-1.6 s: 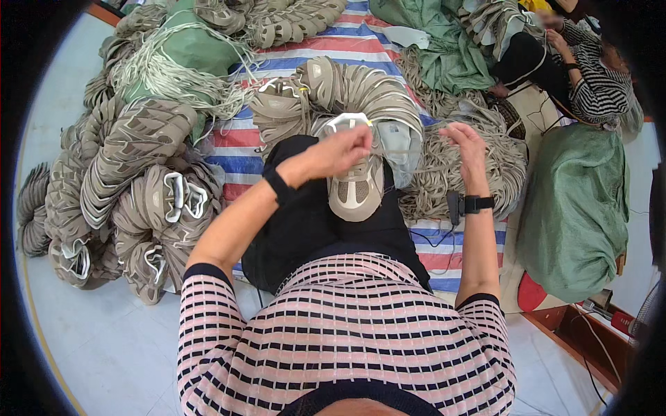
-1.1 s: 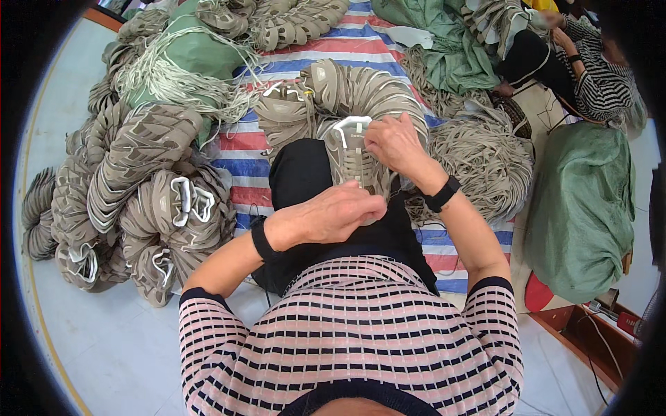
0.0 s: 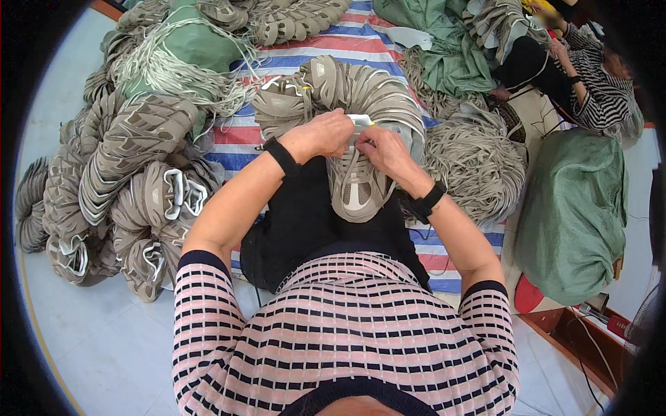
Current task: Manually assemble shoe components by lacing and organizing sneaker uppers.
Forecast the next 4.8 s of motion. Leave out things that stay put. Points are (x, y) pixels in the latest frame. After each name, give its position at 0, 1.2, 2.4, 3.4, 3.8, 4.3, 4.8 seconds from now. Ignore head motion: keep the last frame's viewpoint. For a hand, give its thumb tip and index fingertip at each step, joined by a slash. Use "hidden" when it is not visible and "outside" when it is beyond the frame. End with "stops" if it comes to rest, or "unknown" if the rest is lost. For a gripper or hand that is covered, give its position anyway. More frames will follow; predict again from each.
left hand: (340, 142)/(336, 140) (139, 187)/(138, 186) (344, 181)/(357, 168) (359, 147)/(359, 141) (356, 155)/(357, 148) (359, 151)/(356, 146) (362, 149)/(353, 150)
right hand: (364, 145)/(363, 145) (348, 272)/(345, 265) (400, 157)/(399, 157) (385, 156)/(383, 154) (388, 151)/(383, 149) (387, 151)/(383, 148) (382, 148)/(377, 143)

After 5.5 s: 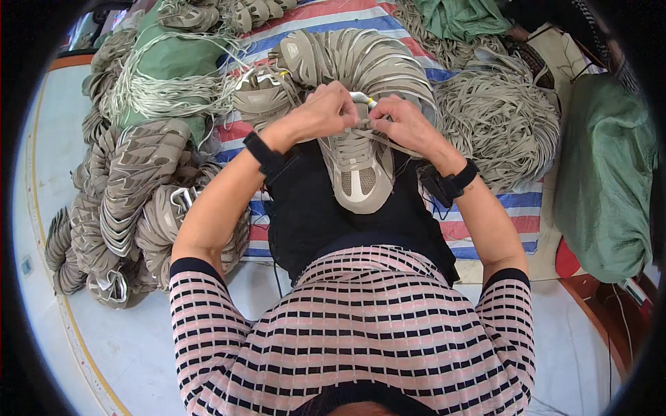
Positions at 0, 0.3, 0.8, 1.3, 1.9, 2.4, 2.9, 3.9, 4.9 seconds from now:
left hand: (352, 122)/(348, 123) (353, 121)/(351, 117) (327, 133)/(336, 118) (318, 131)/(318, 136) (331, 135)/(328, 121) (327, 130)/(324, 141) (191, 146)/(205, 131) (169, 202)/(170, 191) (249, 161)/(250, 160)
right hand: (375, 124)/(375, 122) (368, 124)/(373, 123) (369, 118)/(371, 125) (361, 128)/(365, 131) (362, 119)/(363, 125) (358, 123)/(362, 128) (416, 117)/(414, 132) (405, 125)/(404, 142) (564, 182)/(561, 182)

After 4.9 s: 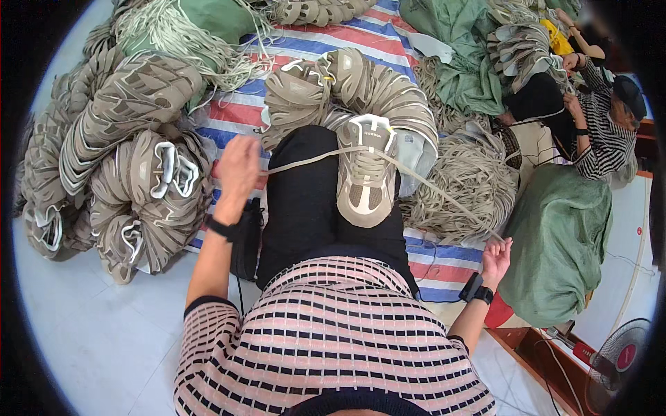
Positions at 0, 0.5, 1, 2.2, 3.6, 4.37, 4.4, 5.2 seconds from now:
flat beige shoelace: (367, 155) (368, 157) (363, 161) (363, 155) (363, 161) (352, 151) (352, 152) (370, 148)
left hand: (255, 144)/(254, 144) (347, 142)/(343, 142) (343, 142)/(338, 141) (364, 144)/(367, 133) (370, 146)/(373, 142) (176, 27)/(172, 29) (176, 30)/(172, 32) (244, 18)/(248, 22)
right hand: (512, 240)/(509, 240) (427, 123)/(422, 122) (365, 146)/(358, 142) (435, 140)/(451, 138) (379, 151)/(380, 147) (389, 141)/(382, 129) (390, 141)/(384, 128) (392, 143)/(392, 139)

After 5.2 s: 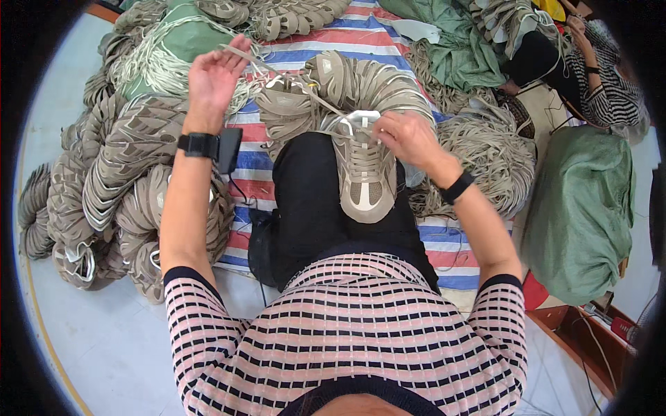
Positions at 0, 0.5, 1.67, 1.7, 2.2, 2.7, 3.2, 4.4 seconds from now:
left hand: (215, 52)/(218, 54) (217, 55)/(221, 55) (211, 139)/(213, 131) (220, 140)/(223, 134) (340, 129)/(339, 128) (343, 138)/(341, 134) (342, 137)/(334, 137) (356, 114)/(353, 112)
right hand: (385, 135)/(383, 131) (373, 147)/(367, 136) (508, 144)/(501, 139) (510, 146)/(504, 140) (513, 156)/(507, 152) (356, 128)/(350, 123) (352, 138)/(346, 133) (387, 137)/(385, 141)

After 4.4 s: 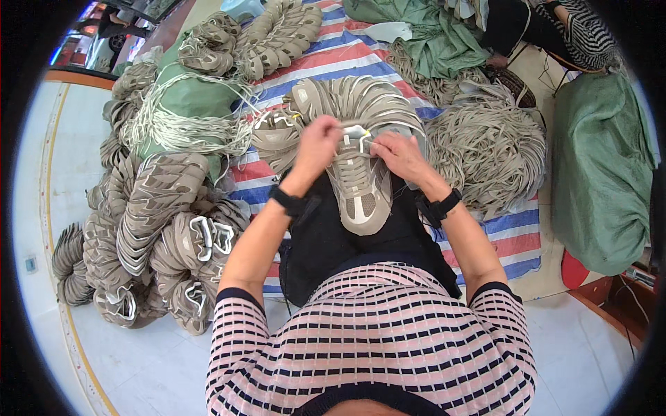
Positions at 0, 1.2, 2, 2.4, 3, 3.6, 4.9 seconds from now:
flat beige shoelace: (355, 164) (353, 166) (341, 175) (349, 154) (350, 163) (356, 168) (353, 168)
left hand: (341, 132)/(339, 131) (310, 125)/(307, 122) (208, 96)/(218, 95) (215, 162)/(217, 160) (310, 150)/(310, 144) (329, 157)/(327, 155) (327, 187)/(327, 185)
right hand: (376, 147)/(377, 151) (374, 152)/(380, 161) (333, 147)/(338, 139) (324, 190)/(331, 187) (473, 122)/(466, 121) (349, 143)/(346, 140) (359, 135)/(354, 142)

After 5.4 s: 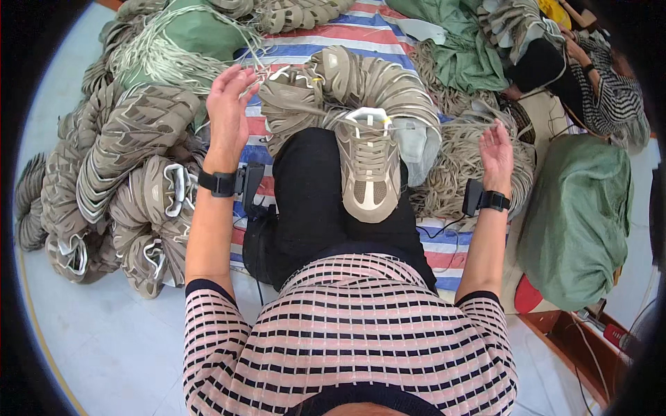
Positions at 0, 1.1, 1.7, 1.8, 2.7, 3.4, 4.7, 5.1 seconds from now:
beige sneaker upper with white trim: (368, 165) (364, 165) (373, 164) (401, 160) (380, 164) (394, 163) (387, 159) (372, 159)
flat beige shoelace: (369, 147) (351, 159) (396, 147) (398, 147) (396, 149) (370, 153) (376, 150) (376, 150)
left hand: (239, 74)/(245, 69) (347, 126)/(347, 121) (343, 115)/(348, 111) (373, 151)/(382, 152) (373, 313)/(389, 309) (362, 148)/(366, 125) (326, 119)/(329, 113) (362, 218)/(367, 176)
right hand: (502, 125)/(497, 121) (399, 235)/(392, 249) (502, 155)/(492, 144) (504, 160)/(498, 152) (396, 145)/(395, 133) (370, 220)/(364, 190) (375, 223)/(368, 192) (392, 223)/(384, 196)

